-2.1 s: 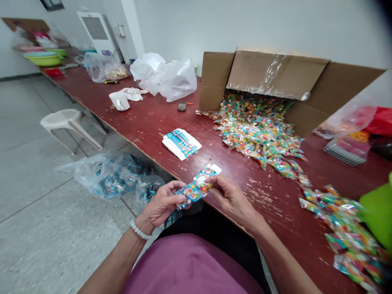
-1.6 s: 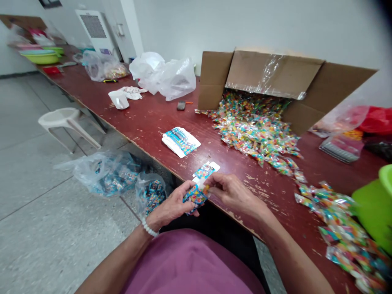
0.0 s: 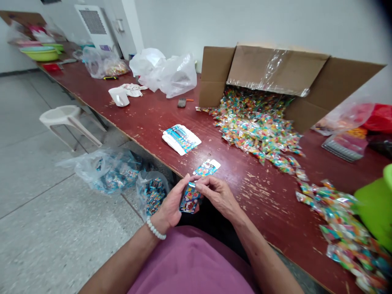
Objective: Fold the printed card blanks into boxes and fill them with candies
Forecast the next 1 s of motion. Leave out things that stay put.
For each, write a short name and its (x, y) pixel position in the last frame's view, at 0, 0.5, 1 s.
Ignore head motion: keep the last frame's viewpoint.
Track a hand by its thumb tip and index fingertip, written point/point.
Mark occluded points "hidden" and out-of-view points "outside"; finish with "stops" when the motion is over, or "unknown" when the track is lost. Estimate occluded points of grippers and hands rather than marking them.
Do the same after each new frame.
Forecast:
small blue printed card box: (190, 198) (187, 198) (168, 189)
left hand: (191, 175)/(201, 176) (193, 180)/(199, 178) (168, 172)/(175, 167)
right hand: (196, 187)/(197, 191) (194, 189)/(193, 191) (171, 198)/(171, 173)

